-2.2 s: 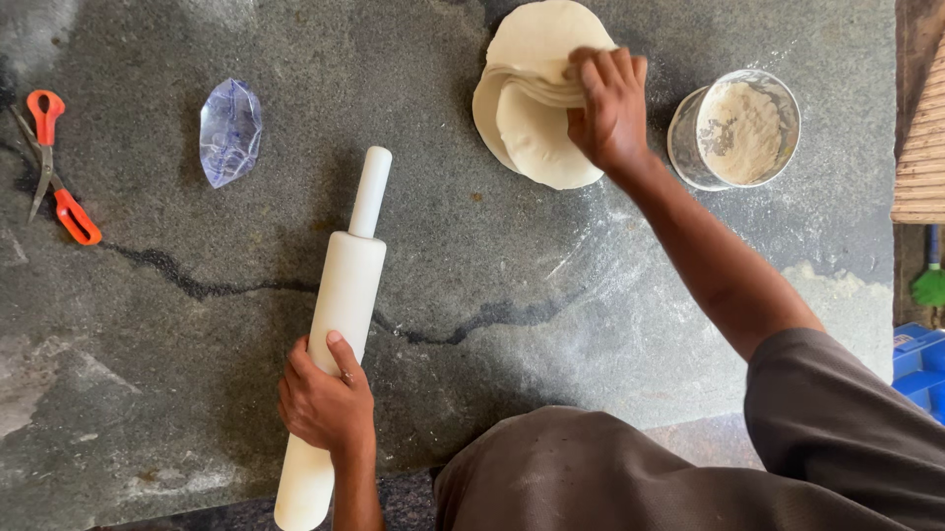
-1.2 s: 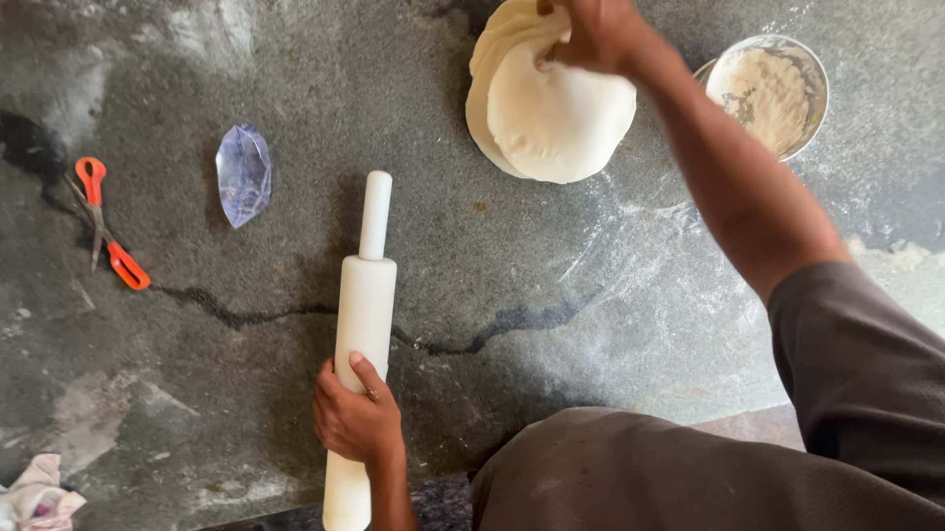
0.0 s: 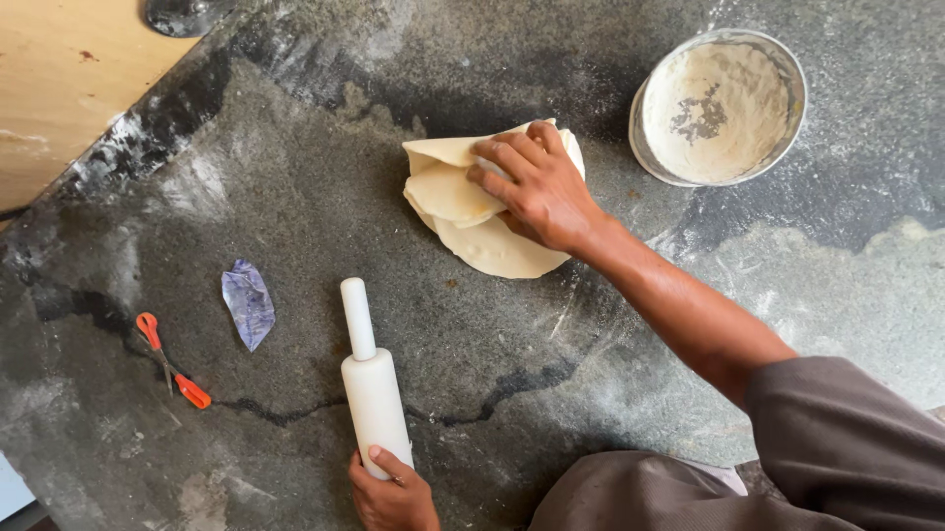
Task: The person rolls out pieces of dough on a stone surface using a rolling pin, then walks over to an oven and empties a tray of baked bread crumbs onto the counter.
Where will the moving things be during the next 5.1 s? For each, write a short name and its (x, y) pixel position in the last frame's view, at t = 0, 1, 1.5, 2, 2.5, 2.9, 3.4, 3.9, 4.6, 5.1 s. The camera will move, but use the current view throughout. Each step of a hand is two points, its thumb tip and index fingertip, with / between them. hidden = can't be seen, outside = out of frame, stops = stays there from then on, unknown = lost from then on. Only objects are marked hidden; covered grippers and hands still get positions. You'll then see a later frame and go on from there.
white rolling pin: (381, 435) (352, 230) (217, 50) (280, 17) stops
orange-handled scissors: (165, 361) (165, 361) (165, 361) (165, 361) (165, 361) (165, 361) (165, 361) (163, 353) (170, 406) hidden
crumpled checked cloth: outside outside outside outside outside outside (359, 423) (586, 474) (535, 445) (535, 445)
left hand: (376, 445)/(361, 454) (228, 229)/(269, 210) (140, 243)/(155, 235) outside outside outside outside (244, 391)/(218, 386) (161, 450)/(149, 447) outside
right hand: (492, 196)/(473, 168) (510, 383)/(519, 350) (512, 374)/(525, 339) (533, 345)/(540, 316) (460, 386)/(459, 349) (362, 451)/(362, 403) (382, 416)/(351, 400) (606, 426)/(621, 419) (405, 430)/(403, 411) (407, 449)/(400, 433)

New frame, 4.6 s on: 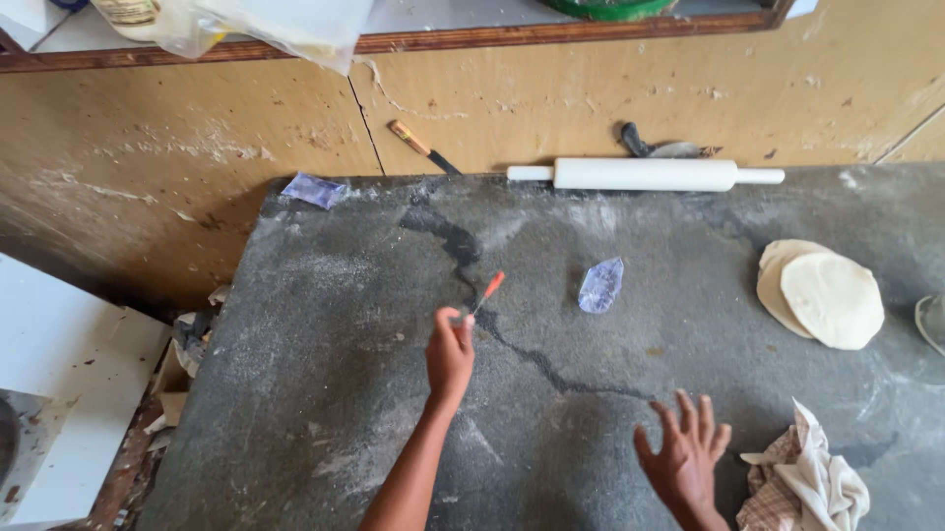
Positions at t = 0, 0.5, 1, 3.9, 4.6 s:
crumpled checked cloth: (800, 482) (800, 482) (774, 471) hidden hidden
left hand: (471, 316)/(455, 314) (382, 42)/(360, 29) (440, 217)/(411, 193) unknown
right hand: (639, 431)/(656, 402) (636, 449)/(647, 419) (714, 461)/(754, 419) outside (631, 459)/(602, 440)

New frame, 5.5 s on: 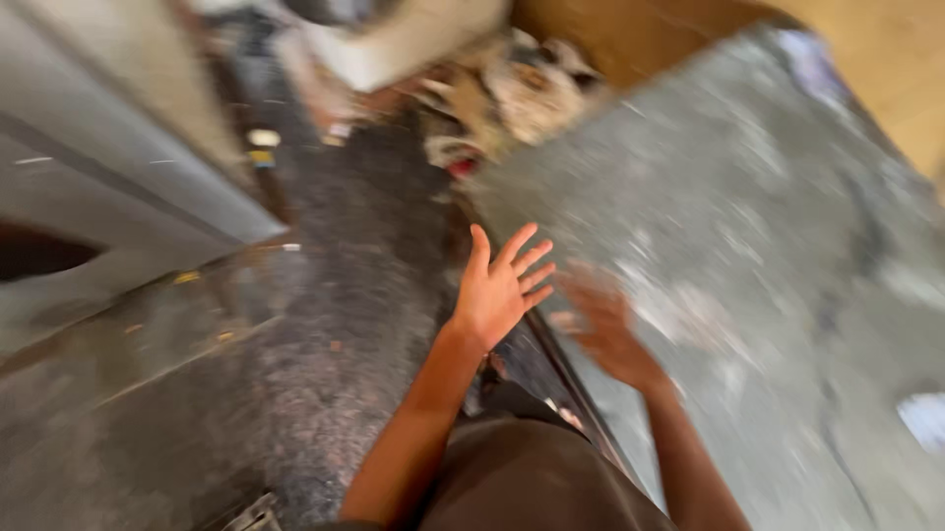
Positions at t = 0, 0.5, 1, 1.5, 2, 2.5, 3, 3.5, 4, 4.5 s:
metal baking tray: hidden hidden hidden hidden outside (301, 95) (521, 197) (630, 210) (648, 206) (655, 193)
heap of baked bread scraps: hidden hidden hidden hidden outside (306, 78) (530, 199) (646, 213) (687, 228) (732, 234)
left hand: (474, 235)/(536, 233) (71, 63)/(109, 74) unknown
right hand: (538, 367)/(529, 325) (456, 216)/(458, 207) (167, 154)/(129, 121) unknown

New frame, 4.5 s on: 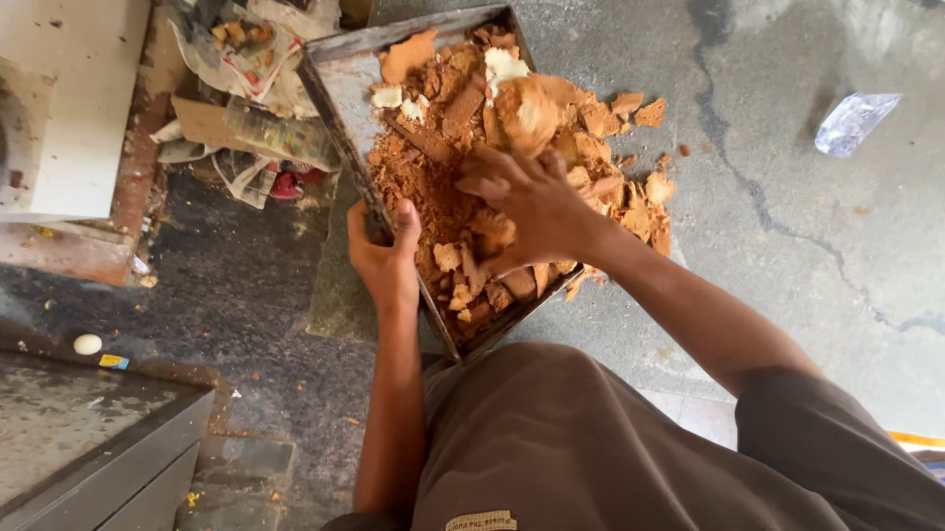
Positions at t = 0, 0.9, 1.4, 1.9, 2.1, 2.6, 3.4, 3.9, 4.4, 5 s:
metal baking tray: (450, 177) (388, 129) (400, 116) (403, 122) (403, 126) (416, 131) (372, 149) (312, 129) (251, 212) (228, 274)
heap of baked bread scraps: (554, 170) (559, 174) (554, 167) (579, 194) (599, 210) (640, 196) (657, 190) (634, 160) (620, 124) (580, 118)
left hand: (405, 203)/(388, 202) (331, 195)/(311, 184) (339, 180)/(309, 156) (339, 172)/(318, 153) (345, 169)/(329, 158) (356, 171)/(349, 178) (301, 202)/(313, 229) (222, 229)/(257, 221) (167, 329)/(221, 319) (149, 408)/(184, 363)
right hand: (491, 276)/(471, 183) (490, 150)/(495, 135) (433, 70)/outside (584, 196)/(581, 171) (563, 220)/(563, 137) (581, 226)/(588, 171) (613, 238)/(625, 176) (642, 133)/(640, 107) (560, 178)/(547, 136) (613, 62)/(638, 52)

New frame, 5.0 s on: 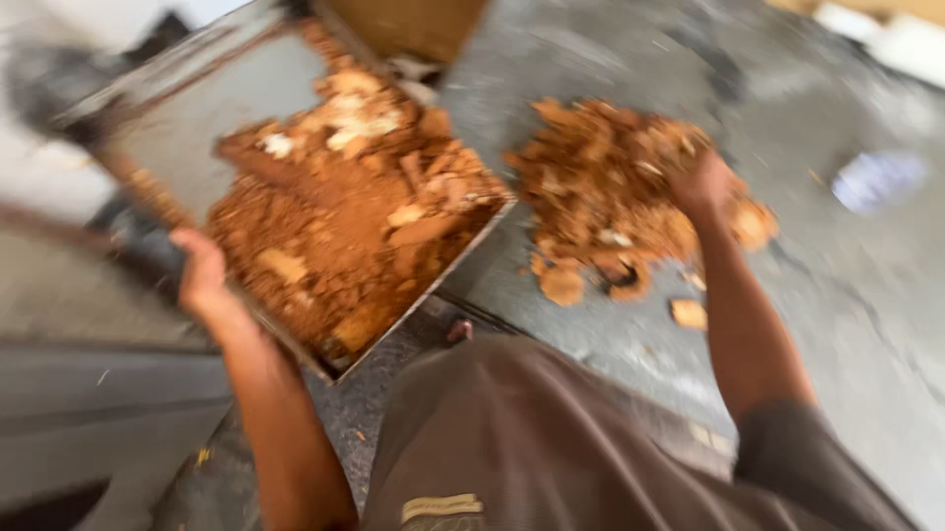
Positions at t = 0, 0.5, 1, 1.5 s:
metal baking tray: (288, 184) outside hidden outside
left hand: (192, 226)/(229, 220) outside unknown
right hand: (664, 159)/(691, 159) (482, 226)/(499, 209) unknown

